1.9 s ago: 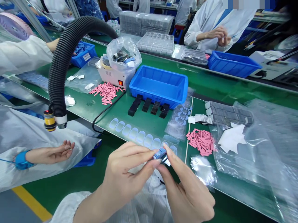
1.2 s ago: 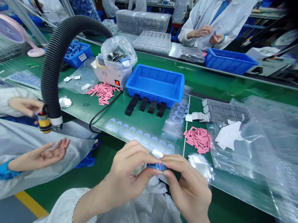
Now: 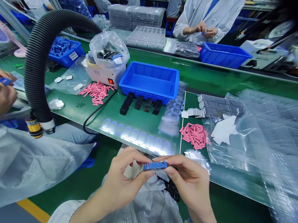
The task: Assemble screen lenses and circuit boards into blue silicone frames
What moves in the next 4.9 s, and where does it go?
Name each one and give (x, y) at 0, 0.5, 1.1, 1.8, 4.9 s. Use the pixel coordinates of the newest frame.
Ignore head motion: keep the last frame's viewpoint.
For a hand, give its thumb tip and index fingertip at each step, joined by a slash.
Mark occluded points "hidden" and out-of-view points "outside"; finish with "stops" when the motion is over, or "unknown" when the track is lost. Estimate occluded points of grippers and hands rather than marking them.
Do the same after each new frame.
blue silicone frame: (155, 166) (156, 163) (163, 155) (161, 164) hidden
left hand: (155, 170)/(151, 166) (152, 164)/(150, 166) (160, 159)/(162, 157) (161, 167)/(160, 163) unknown
right hand: (163, 166)/(161, 165) (163, 169)/(160, 164) (157, 159)/(166, 150) (167, 167)/(164, 165) (242, 195)/(234, 184)

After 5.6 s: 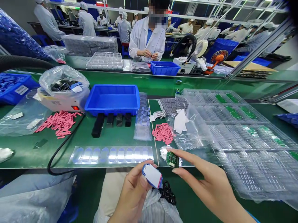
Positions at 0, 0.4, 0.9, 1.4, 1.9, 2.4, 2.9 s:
blue silicone frame: (152, 176) (149, 173) (147, 174) (148, 172) (147, 169) (153, 173) (159, 179)
green circuit board: (173, 160) (155, 173) (151, 174) (150, 174) (150, 175) (153, 177) hidden
left hand: (146, 174)/(150, 162) (150, 179)/(147, 165) (151, 182)/(144, 166) (152, 180)/(144, 165) (145, 172)/(145, 165) (150, 178)/(150, 168) (153, 183)/(156, 169)
right hand: (176, 168)/(169, 151) (163, 182)/(153, 164) (162, 181)/(153, 167) (161, 176)/(154, 169) (161, 181)/(154, 169) (157, 177)/(153, 170) (160, 180)/(158, 173)

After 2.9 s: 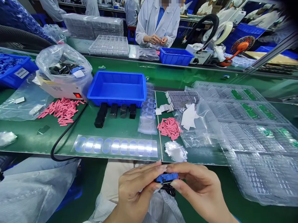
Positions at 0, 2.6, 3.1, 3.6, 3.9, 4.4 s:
blue silicone frame: (167, 178) (158, 77) (145, 65) stops
empty clear film strip: hidden hidden hidden (63, 102) (19, 125) (83, 63)
right hand: (169, 180)/(168, 173) (157, 75)/(160, 74) (78, 105)/(76, 101) (66, 108)/(59, 111) (47, 120)/(39, 123) outside

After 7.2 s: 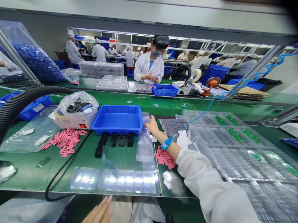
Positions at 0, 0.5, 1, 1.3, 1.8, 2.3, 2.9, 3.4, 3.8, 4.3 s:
empty clear film strip: (146, 144) (145, 142) (145, 142) (146, 136) (146, 138) (146, 137) (146, 133) (146, 135) stops
right hand: (144, 120)/(146, 117) (143, 124)/(144, 117) (142, 126)/(144, 120) (146, 116)/(148, 111) (142, 111)/(142, 110) (143, 109)/(144, 109) (143, 108)/(144, 108) (141, 110)/(142, 110) (143, 110)/(143, 109) (155, 144)/(153, 138)

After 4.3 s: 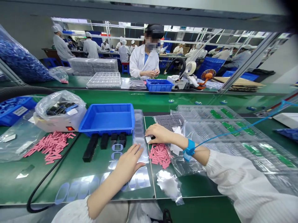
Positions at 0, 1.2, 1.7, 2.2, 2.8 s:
empty clear film strip: (140, 135) (136, 130) stops
short film strip with blue-edged lenses: (116, 155) (115, 163) (114, 173) (136, 153) (138, 146)
right hand: (149, 144)/(147, 137) (123, 152)/(127, 156) (116, 161)/(124, 164) (141, 163)/(144, 150) (145, 159)/(142, 148)

